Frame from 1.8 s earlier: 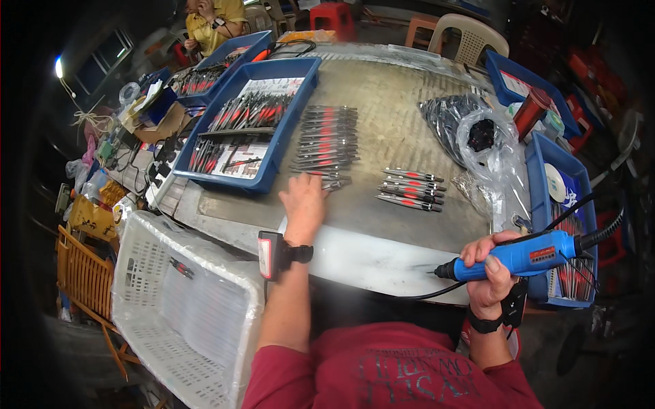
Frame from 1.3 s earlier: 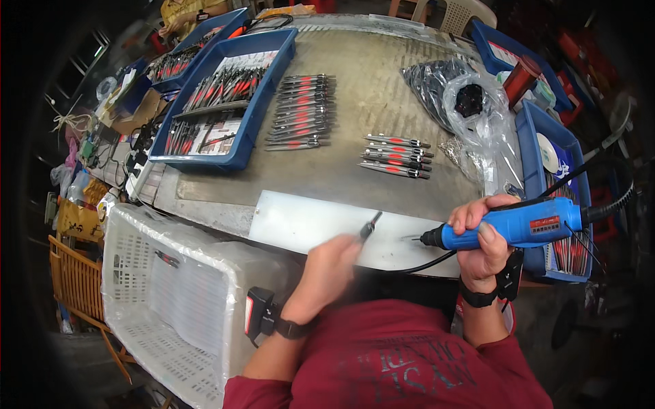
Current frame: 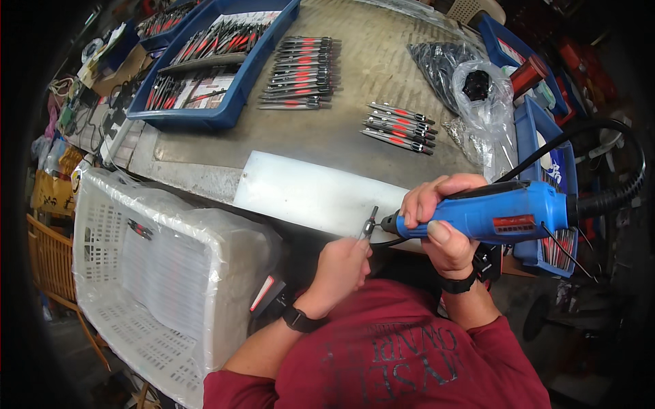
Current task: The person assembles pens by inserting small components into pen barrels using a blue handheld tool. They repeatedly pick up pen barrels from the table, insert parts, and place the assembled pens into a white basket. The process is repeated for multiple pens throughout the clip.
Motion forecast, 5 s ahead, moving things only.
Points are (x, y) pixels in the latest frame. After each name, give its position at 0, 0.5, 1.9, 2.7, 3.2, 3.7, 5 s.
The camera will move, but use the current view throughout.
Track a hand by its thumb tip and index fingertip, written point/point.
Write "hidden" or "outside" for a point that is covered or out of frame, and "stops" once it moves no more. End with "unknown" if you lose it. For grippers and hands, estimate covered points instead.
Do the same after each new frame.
blue electric screwdriver: (485, 214) (479, 214) (466, 190) (472, 191) (467, 189) (426, 158) (532, 218)
gray and red pen: (366, 232) (366, 231) (366, 231) (365, 231) (365, 231) (363, 233) (420, 119)
left hand: (365, 241)/(369, 258) (366, 241)/(369, 258) (366, 238)/(369, 253) (367, 238)/(371, 254) (368, 238)/(372, 255) (367, 242)/(371, 259) (398, 132)/(401, 124)
right hand: (423, 229)/(446, 180) (409, 222)/(429, 188) (391, 214)/(411, 166) (400, 211)/(412, 168) (396, 210)/(409, 166) (356, 197)/(364, 175) (497, 220)/(511, 188)

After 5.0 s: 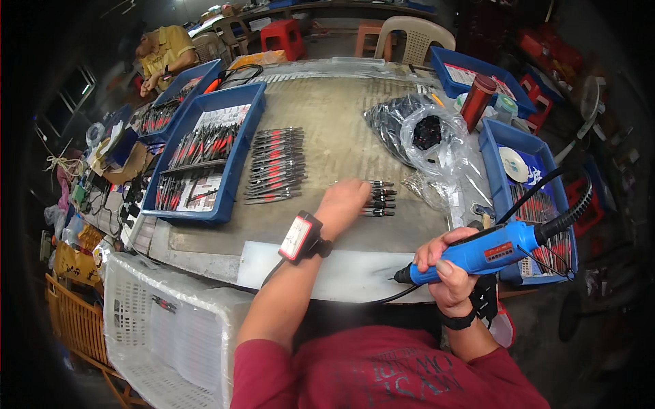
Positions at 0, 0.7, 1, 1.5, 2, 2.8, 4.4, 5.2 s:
blue electric screwdriver: (478, 253) (474, 248) (472, 247) (469, 246) (468, 249) (463, 252) (419, 265) (413, 261)
gray and red pen: (272, 198) (272, 198) (272, 198) (272, 198) (282, 194) (351, 297) stops
left hand: (364, 200)/(363, 193) (282, 186)/(278, 180) (283, 191)/(278, 183) (279, 189)/(279, 185) (277, 184)/(280, 171) (351, 309)/(355, 310) (354, 302)/(358, 314) (355, 303)/(359, 319)
right hand: (438, 266)/(453, 231) (445, 260)/(453, 229) (444, 259)/(450, 228) (439, 258)/(447, 229) (438, 260)/(446, 230) (428, 263)/(441, 229) (377, 288)/(388, 245) (343, 284)/(354, 265)

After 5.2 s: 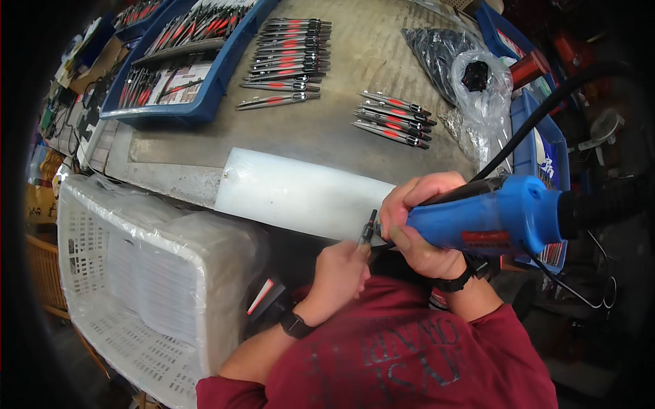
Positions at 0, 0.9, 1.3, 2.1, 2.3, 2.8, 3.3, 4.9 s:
blue electric screwdriver: (486, 218) (476, 207) (461, 201) (516, 222) (533, 225) (531, 227) (530, 220) (519, 226)
gray and red pen: (366, 234) (366, 231) (364, 234) (361, 215) (366, 154) (397, 150) (387, 142) (387, 142)
gray and red pen: (277, 100) (277, 100) (277, 100) (277, 100) (277, 100) (277, 100) (277, 100) (364, 233)
left hand: (365, 247)/(366, 266) (367, 241)/(368, 259) (366, 244)/(368, 262) (358, 228)/(361, 241) (356, 172)/(352, 174) (389, 154)/(391, 148) (357, 127)/(359, 124) (357, 244)/(361, 255)
right hand: (382, 228)/(405, 205) (392, 233)/(419, 179) (370, 221)/(388, 189) (451, 226)/(480, 185) (492, 223)/(510, 189) (500, 224)/(512, 195) (497, 219)/(513, 190) (474, 235)/(493, 189)

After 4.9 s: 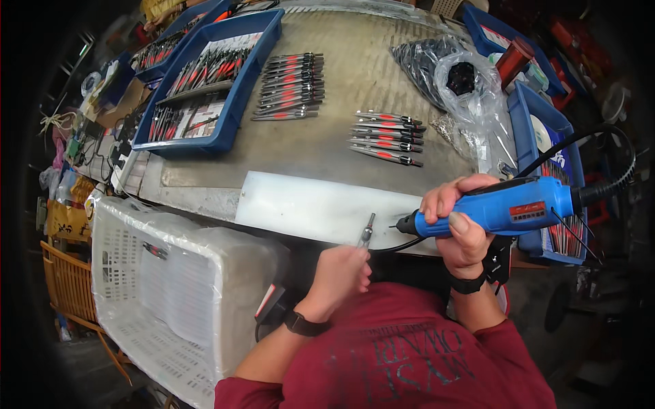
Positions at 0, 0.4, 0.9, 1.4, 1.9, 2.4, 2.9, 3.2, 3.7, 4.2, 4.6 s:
blue electric screwdriver: (498, 208) (474, 208) (467, 206) (452, 199) (441, 195) (443, 192) (434, 191) (405, 174) (427, 175) (517, 208) (524, 216)
gray and red pen: (365, 237) (365, 237) (364, 237) (364, 236) (364, 237) (362, 239) (361, 240) (360, 242) (362, 241) (375, 156) (406, 150)
left hand: (363, 250)/(367, 260) (366, 249)/(371, 261) (368, 250)/(372, 262) (369, 251)/(373, 266) (371, 245)/(372, 261) (370, 245)/(373, 260) (370, 248)/(373, 264) (369, 251)/(371, 268) (370, 246)/(372, 260) (369, 163)/(362, 158) (391, 151)/(392, 148)
right hand: (449, 222)/(468, 176) (413, 227)/(435, 176) (407, 228)/(429, 177) (366, 221)/(383, 196) (372, 228)/(383, 189) (371, 224)/(391, 176) (360, 224)/(376, 180) (348, 214)/(345, 185) (362, 210)/(377, 165) (473, 210)/(490, 178) (485, 222)/(499, 186)

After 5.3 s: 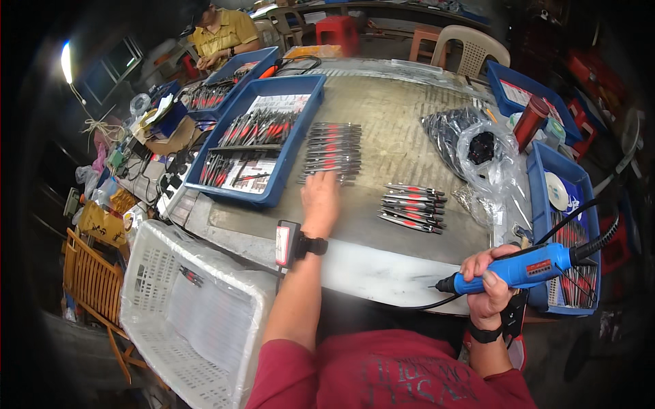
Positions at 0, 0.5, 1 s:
left hand: (338, 184)/(335, 178) (330, 191)/(329, 182) (339, 201)/(334, 192)

